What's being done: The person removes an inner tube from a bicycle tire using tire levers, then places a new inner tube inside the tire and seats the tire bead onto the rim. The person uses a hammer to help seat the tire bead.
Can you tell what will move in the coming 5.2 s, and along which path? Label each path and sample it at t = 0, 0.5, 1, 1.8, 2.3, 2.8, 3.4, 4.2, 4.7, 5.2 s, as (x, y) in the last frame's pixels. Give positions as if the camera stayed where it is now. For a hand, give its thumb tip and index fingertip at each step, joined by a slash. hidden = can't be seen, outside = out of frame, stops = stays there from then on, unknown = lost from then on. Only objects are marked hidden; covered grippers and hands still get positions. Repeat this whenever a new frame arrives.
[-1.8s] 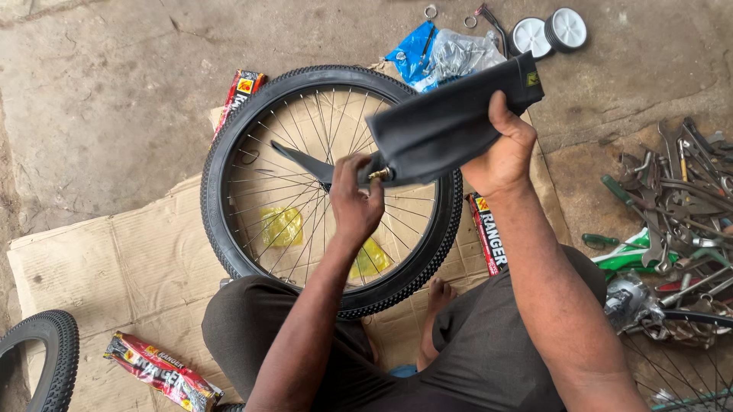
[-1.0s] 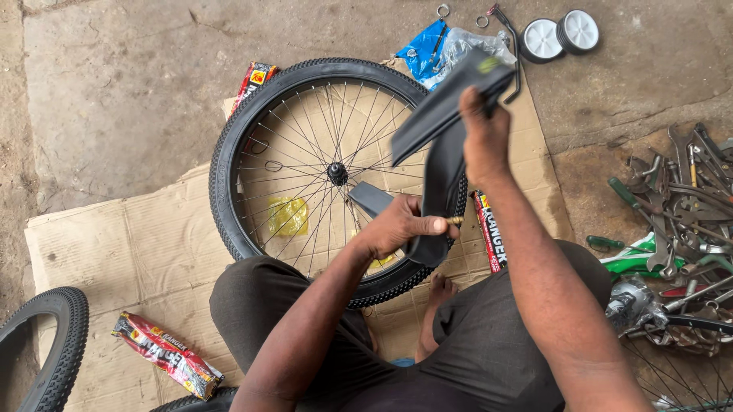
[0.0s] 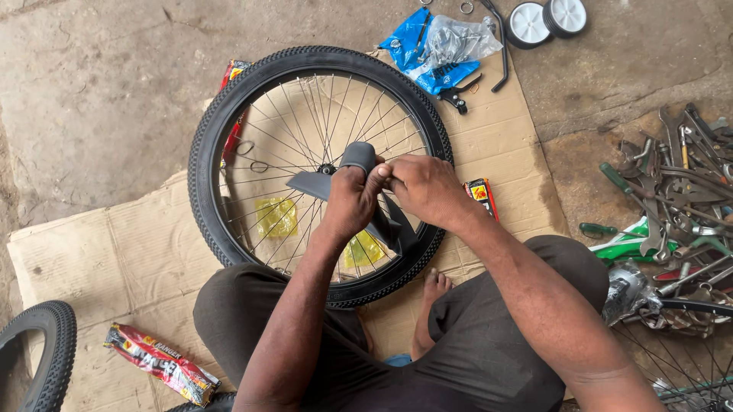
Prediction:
black rubber inner tube: (357, 169) (357, 172) (354, 172) (354, 174) (356, 172) (353, 171) (352, 169) (415, 126) (405, 82) (372, 68)
left hand: (388, 167)/(386, 171) (390, 167)/(381, 193) (393, 163)/(373, 189) (405, 164)/(381, 192) (407, 166)/(388, 191) (405, 165)/(380, 189) (401, 161)/(384, 175) (350, 154)/(326, 156) (249, 247)/(238, 253) (274, 263)/(255, 267)
right hand: (389, 177)/(390, 172) (385, 193)/(387, 179) (387, 188)/(396, 172) (408, 172)/(398, 178) (410, 172)/(407, 179) (409, 171)/(402, 173) (418, 185)/(410, 166) unknown

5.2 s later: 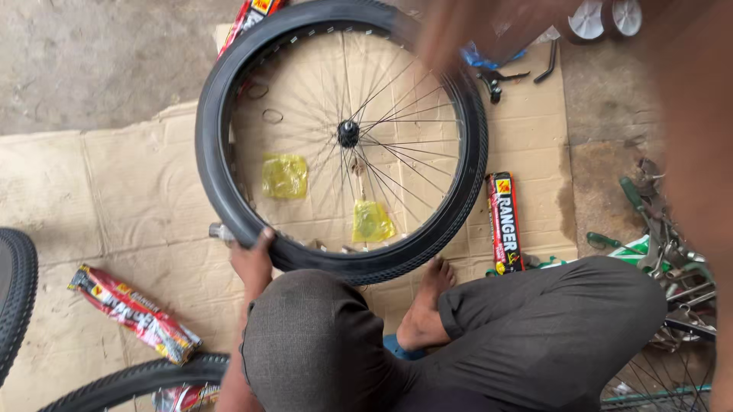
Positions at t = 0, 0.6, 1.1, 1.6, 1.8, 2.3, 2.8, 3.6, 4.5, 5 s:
black rubber inner tube: (458, 29) (394, 139) (365, 170) (355, 152) (345, 151) (354, 139) (357, 149) (361, 156) (355, 151) (359, 136)
spoked bicycle wheel with black tire: (345, 137) (343, 141) (343, 141) (345, 141) (346, 141) (348, 138) (348, 133) (347, 140) (348, 137) (354, 109)
left hand: (271, 226)/(248, 227) (305, 169)/(294, 150) (226, 244)/(214, 237) (371, 285)/(368, 256) (349, 291)/(345, 257) (314, 278)/(326, 256) (304, 266)/(309, 258) (315, 276)/(310, 272) (317, 268)/(312, 266) (349, 237)/(346, 234)
right hand: (444, 177)/(421, 167) (390, 222)/(394, 219) (391, 170)/(417, 148) (423, 165)/(426, 148) (381, 211)/(371, 182) (366, 239)/(354, 234) (367, 269)/(353, 268) (339, 270)/(328, 272) (330, 270)/(344, 273) (378, 244)/(372, 236)

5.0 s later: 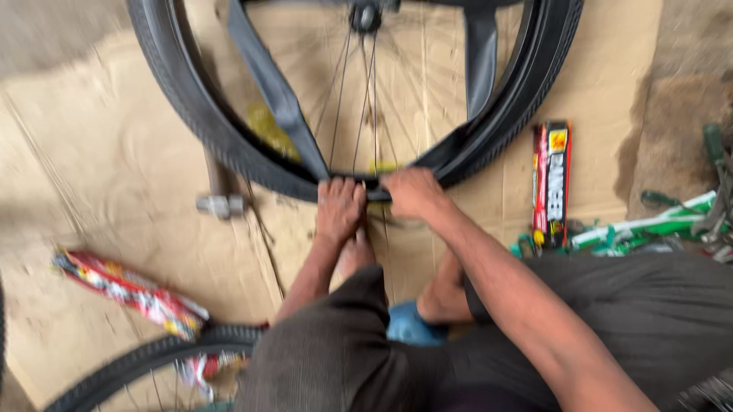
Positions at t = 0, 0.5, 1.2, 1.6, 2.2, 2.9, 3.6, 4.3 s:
spoked bicycle wheel with black tire: (364, 23) (361, 25) (359, 28) (359, 33) (362, 37) (360, 37) (358, 40) (358, 43)
left hand: (362, 193)/(359, 191) (356, 199)/(354, 200) (364, 203)/(356, 193) (355, 199)/(354, 195) (360, 201)/(359, 205) (361, 202)/(359, 203) (358, 208)/(359, 208) (355, 208)/(357, 206)
right hand: (396, 199)/(388, 189) (382, 198)/(382, 200) (373, 196)/(383, 195) (381, 208)/(375, 202) (386, 210)/(376, 203) (383, 209)/(382, 207) (386, 215)/(381, 211) (376, 214)/(365, 197)

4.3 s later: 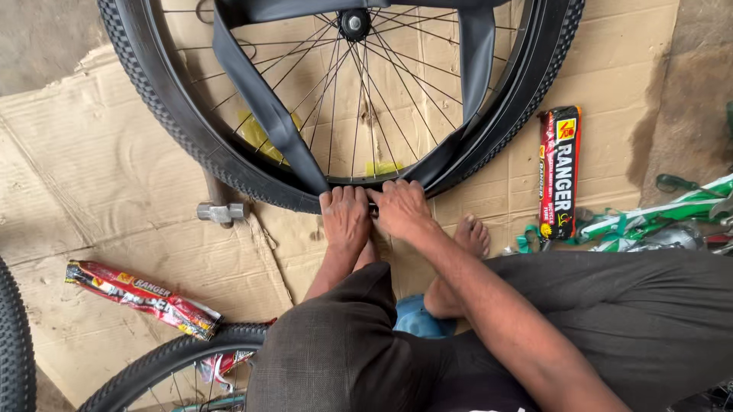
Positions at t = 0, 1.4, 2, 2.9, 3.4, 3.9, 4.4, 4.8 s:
black rubber inner tube: (361, 63) (363, 58) (369, 9) (369, 9) outside outside outside outside
spoked bicycle wheel with black tire: (353, 29) (349, 22) (353, 15) (357, 6) (360, 8) (361, 10) (360, 8) outside
left hand: (358, 203)/(360, 201) (362, 196)/(357, 181) (364, 194)/(363, 177) (363, 184)/(360, 172) (369, 187)/(362, 170) (366, 184)/(365, 151) (371, 183)/(366, 153) (349, 154)/(344, 139)
right hand: (380, 207)/(368, 190) (381, 198)/(381, 192) (390, 155)/(376, 149) (375, 144)/(370, 142) (368, 149)/(365, 144) (372, 158)/(366, 154) (377, 158)/(365, 156) (355, 136)/(361, 135)

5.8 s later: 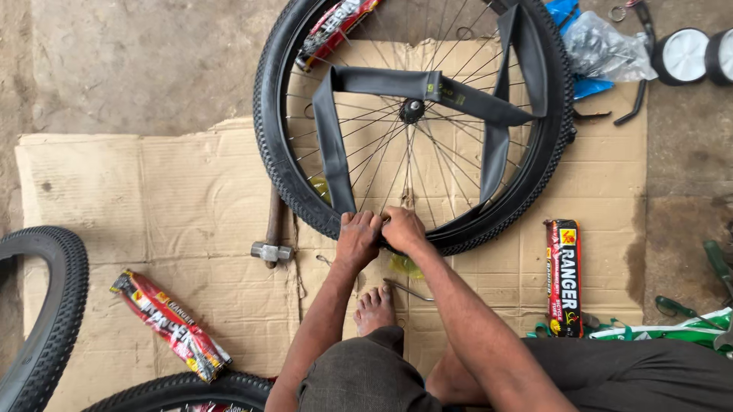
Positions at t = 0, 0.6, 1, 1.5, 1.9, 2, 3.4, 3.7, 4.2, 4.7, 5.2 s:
right hand: (386, 223)/(382, 213) (389, 219)/(381, 197) (389, 221)/(380, 191) (388, 213)/(381, 191) (389, 222)/(384, 206) (386, 221)/(382, 197) (390, 225)/(390, 201) (402, 209)/(401, 203) (398, 212)/(394, 201) (392, 219)/(395, 208) (392, 225)/(397, 206)

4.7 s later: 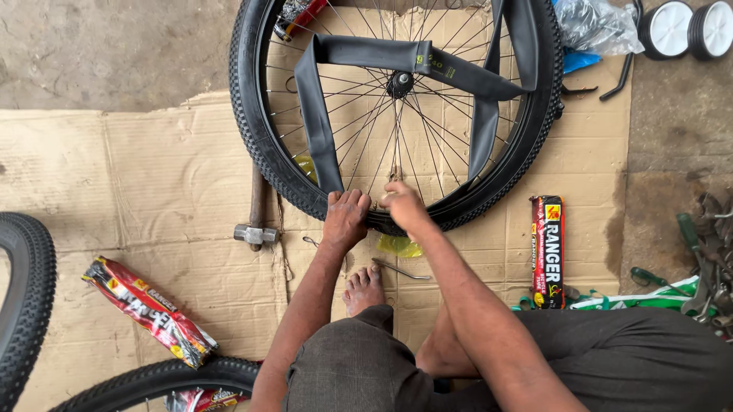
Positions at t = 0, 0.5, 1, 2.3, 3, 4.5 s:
right hand: (380, 199)/(382, 187) (380, 205)/(384, 186) (376, 198)/(378, 184) (376, 198)/(375, 192) (371, 198)/(369, 195) (370, 209)/(369, 209)

